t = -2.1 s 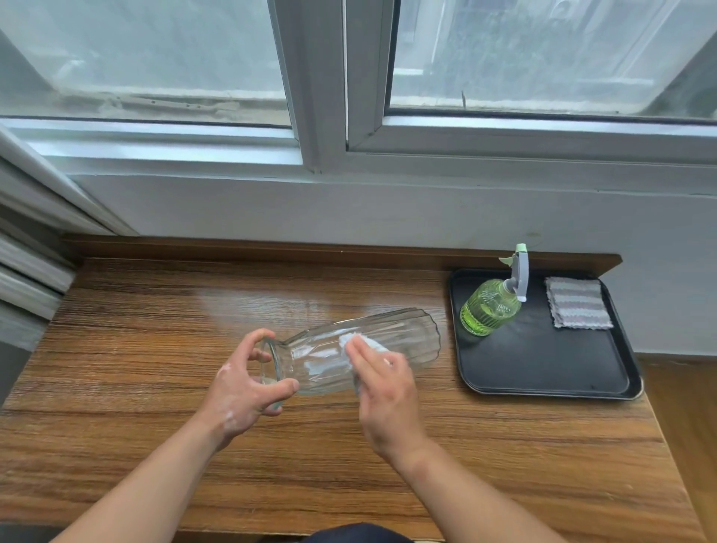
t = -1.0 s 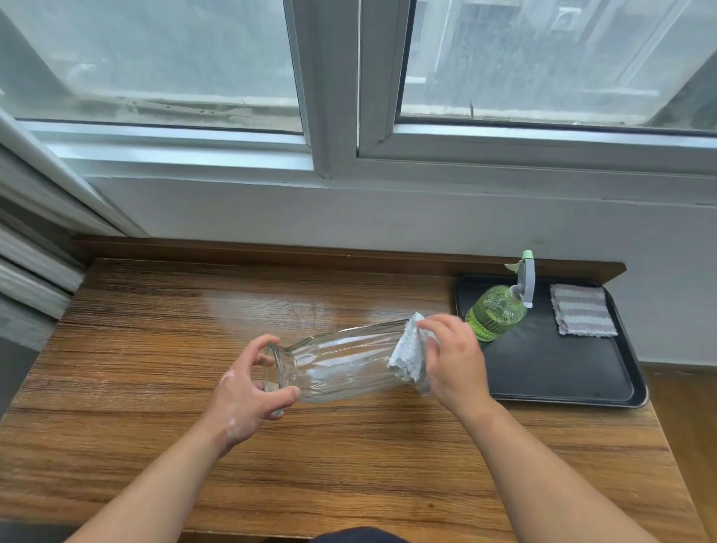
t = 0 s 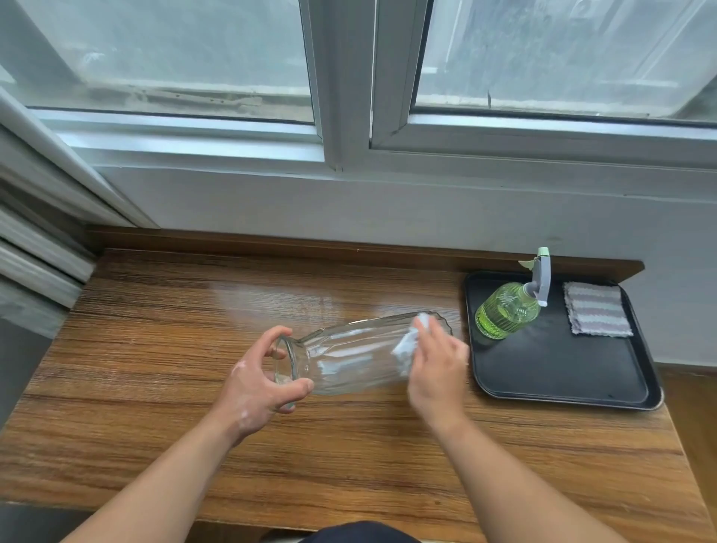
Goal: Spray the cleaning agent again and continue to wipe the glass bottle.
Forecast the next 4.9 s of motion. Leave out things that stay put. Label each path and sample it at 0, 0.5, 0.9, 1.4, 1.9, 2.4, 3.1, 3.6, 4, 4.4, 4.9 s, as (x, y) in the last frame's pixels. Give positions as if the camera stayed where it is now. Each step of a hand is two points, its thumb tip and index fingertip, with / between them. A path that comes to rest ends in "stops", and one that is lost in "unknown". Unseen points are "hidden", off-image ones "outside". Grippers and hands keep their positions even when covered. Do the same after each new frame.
clear ribbed glass bottle: (364, 353) (366, 359) (372, 360) (364, 365) (348, 370) (341, 374) (312, 402) stops
light blue striped cloth: (410, 345) (404, 354) (342, 367) (423, 352) (392, 383) (373, 404) (362, 380) (347, 371) (315, 350) (356, 400) (352, 433)
left hand: (315, 387)/(300, 331) (311, 399)/(300, 337) (311, 402)/(301, 340) (308, 405)/(298, 341) (291, 408)/(286, 349) (287, 416)/(284, 362) (363, 391)/(358, 386) (336, 344)/(334, 352) (341, 274)/(343, 282) (345, 392)/(326, 327) (343, 409)/(343, 407)
right hand: (421, 343)/(417, 318) (417, 350)/(407, 321) (343, 376)/(337, 341) (439, 340)/(424, 323) (405, 361)/(387, 345) (386, 381)/(370, 363) (376, 368)/(362, 346) (384, 379)/(383, 321) (351, 355)/(338, 349) (379, 399)/(407, 336) (366, 423)/(371, 397)

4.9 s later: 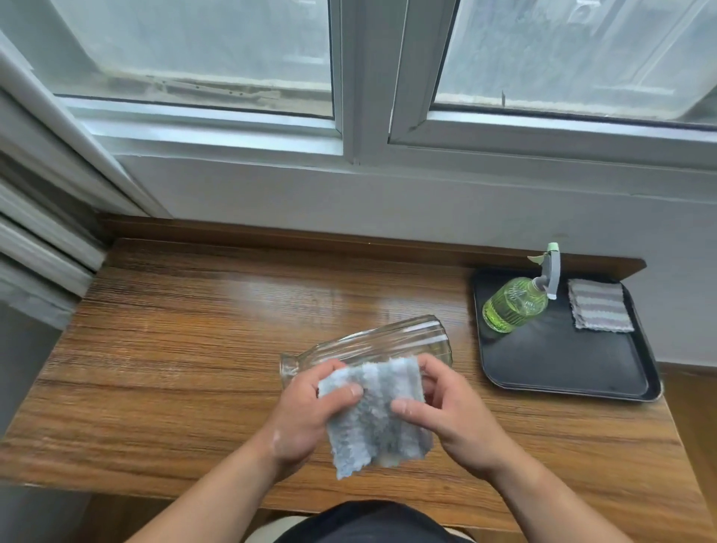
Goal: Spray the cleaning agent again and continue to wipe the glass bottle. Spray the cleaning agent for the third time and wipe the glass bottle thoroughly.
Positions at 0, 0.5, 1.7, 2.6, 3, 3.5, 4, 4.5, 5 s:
clear ribbed glass bottle: (370, 353) (370, 353) (360, 354) (359, 360) (361, 355) (379, 335) (405, 334) (408, 326) (393, 325)
light blue striped cloth: (375, 414) (385, 332) (324, 365) (418, 362) (442, 373) (452, 414) (454, 403) stops
green spray bottle: (516, 302) (516, 302) (516, 302) (516, 302) (516, 302) (516, 302) (516, 302) (515, 307) (467, 431)
left hand: (367, 391)/(364, 390) (313, 405)/(273, 338) (306, 407)/(291, 349) (298, 417)/(297, 360) (302, 388)/(291, 339) (311, 384)/(298, 327) (338, 386)/(314, 330) (331, 386)/(316, 330) (329, 379)/(315, 322)
right hand: (389, 405)/(391, 381) (416, 354)/(415, 346) (337, 417)/(316, 375) (454, 370)/(452, 346) (466, 367)/(455, 357) (456, 407)/(455, 402) (519, 304)/(561, 284) (518, 282)/(531, 253) (447, 404)/(424, 382)

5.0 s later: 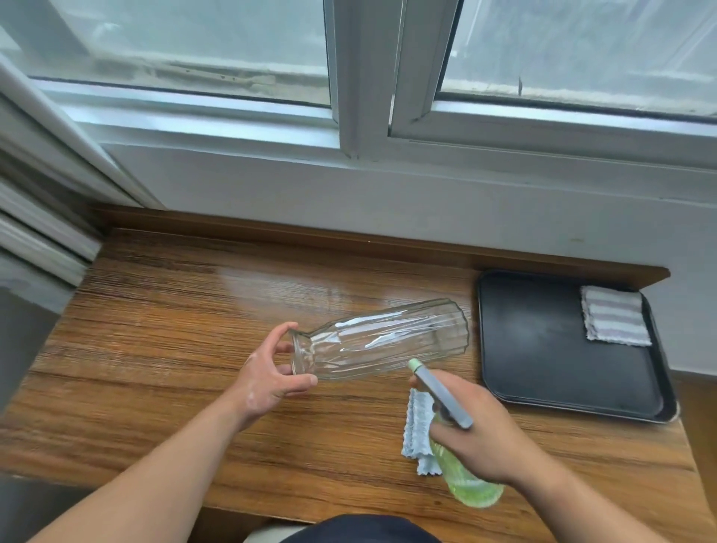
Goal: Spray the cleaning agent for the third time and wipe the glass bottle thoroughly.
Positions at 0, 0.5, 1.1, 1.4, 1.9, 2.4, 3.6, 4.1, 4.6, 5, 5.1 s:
light blue striped cloth: (421, 431) (421, 431) (421, 431) (421, 431) (421, 431) (421, 431) (436, 425) (480, 372) (364, 371) (431, 353) (387, 367)
green spray bottle: (459, 453) (433, 485) (498, 462) (503, 460) (474, 473) (487, 425) (533, 341) stops
left hand: (317, 388)/(306, 326) (318, 389)/(304, 326) (318, 369)/(304, 325) (319, 387)/(308, 327) (319, 390)/(314, 323) (320, 387)/(310, 320) (318, 398)/(305, 333) (320, 395)/(305, 331) (326, 392)/(315, 332) stops
right hand: (438, 425)/(414, 401) (400, 438)/(397, 428) (468, 405)/(462, 389) (469, 407)/(455, 383) (437, 418)/(435, 405) (467, 383)/(455, 345) (413, 432)/(427, 399) (489, 359)/(489, 326) (358, 391)/(364, 350) (434, 367)/(438, 336) (390, 380)/(396, 340)

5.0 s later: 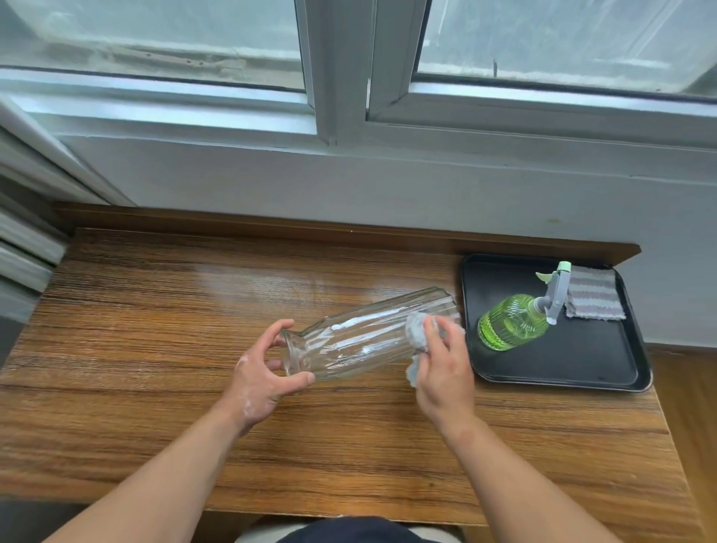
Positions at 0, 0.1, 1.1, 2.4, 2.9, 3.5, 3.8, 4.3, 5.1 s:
clear ribbed glass bottle: (373, 335) (374, 334) (371, 332) (367, 340) stops
light blue striped cloth: (419, 338) (376, 354) (380, 345) (441, 331) (453, 320) (391, 328) (368, 340) (369, 357) (323, 366)
left hand: (316, 383)/(300, 321) (315, 384)/(299, 322) (319, 391)/(299, 319) (310, 407)/(296, 332) (309, 394)/(286, 329) (311, 399)/(290, 336) stops
right hand: (423, 352)/(425, 321) (380, 367)/(384, 328) (403, 354)/(389, 326) (455, 323)/(451, 311) (463, 314)/(454, 303) (413, 341)/(396, 313) (386, 351)/(370, 325) (378, 341)/(368, 331) (326, 359)/(318, 320)

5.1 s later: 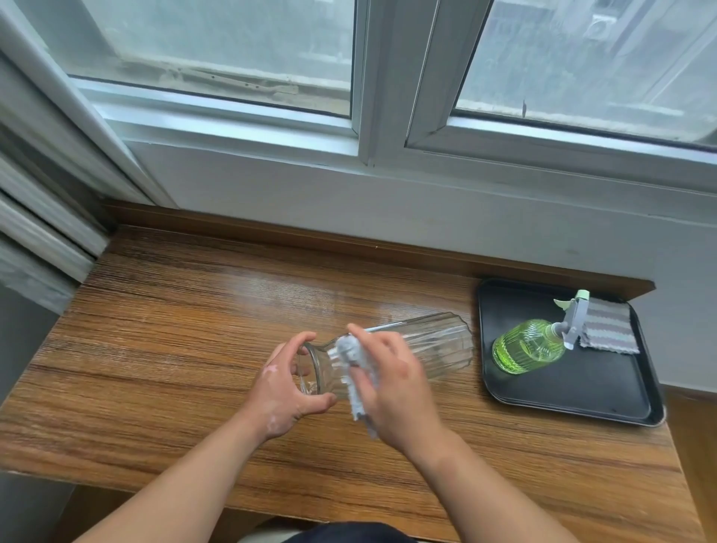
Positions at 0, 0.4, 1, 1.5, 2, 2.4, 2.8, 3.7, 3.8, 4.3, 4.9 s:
clear ribbed glass bottle: (388, 354) (385, 358) (386, 357) (387, 362) (397, 360) (394, 362) (387, 361) (385, 367) (386, 369) stops
light blue striped cloth: (354, 367) (440, 352) (462, 338) (429, 346) (354, 359) (454, 335) (434, 344) (420, 463) stops
green spray bottle: (531, 345) (531, 345) (531, 345) (531, 345) (531, 345) (531, 345) (531, 345) (538, 347) (537, 346) (507, 423) (492, 499)
left hand: (337, 401)/(321, 335) (334, 410)/(321, 342) (331, 413)/(319, 344) (332, 414)/(323, 343) (339, 408)/(329, 350) (342, 400)/(326, 348) (331, 390)/(321, 350) (320, 417)/(310, 348) (319, 419)/(312, 347) (336, 411)/(316, 340) (327, 410)/(322, 344)
right hand: (353, 363)/(348, 325) (449, 335)/(446, 320) (473, 335)/(469, 322) (430, 357)/(427, 336) (360, 386)/(344, 358) (463, 346)/(450, 326) (433, 360)/(429, 332) (522, 334)/(573, 311) (526, 320)/(563, 303) (488, 389)/(474, 358) (451, 430)/(447, 419)

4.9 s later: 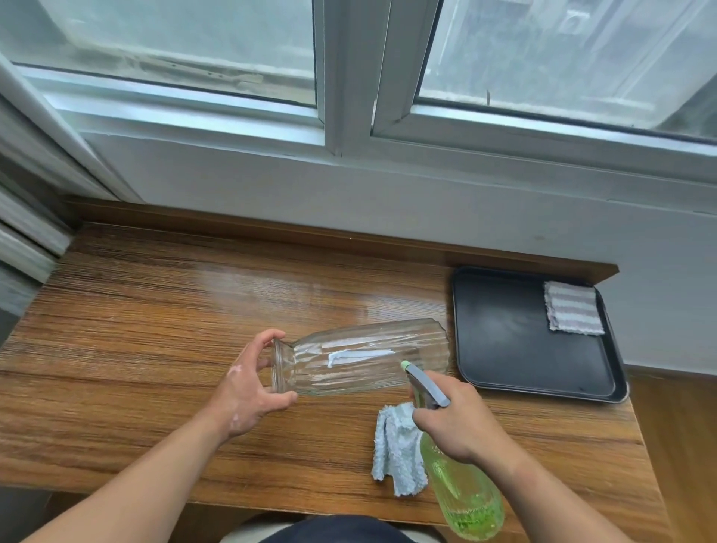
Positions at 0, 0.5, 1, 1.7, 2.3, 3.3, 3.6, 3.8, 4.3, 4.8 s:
clear ribbed glass bottle: (363, 357) (362, 357) (360, 357) (358, 348) (355, 345) stops
light blue striped cloth: (400, 448) (400, 448) (400, 448) (400, 448) (400, 448) (425, 336) (407, 326) (374, 332) (315, 353) (396, 385)
green spray bottle: (457, 476) (436, 484) (426, 463) (492, 316) stops
right hand: (421, 413)/(417, 403) (399, 426)/(395, 413) (390, 408)/(376, 384) (504, 293)/(520, 277) (468, 382)/(484, 368) (446, 327)/(434, 324) (417, 339)/(419, 317) (388, 342)/(385, 315) (337, 362)/(318, 344) (400, 374)/(382, 359)

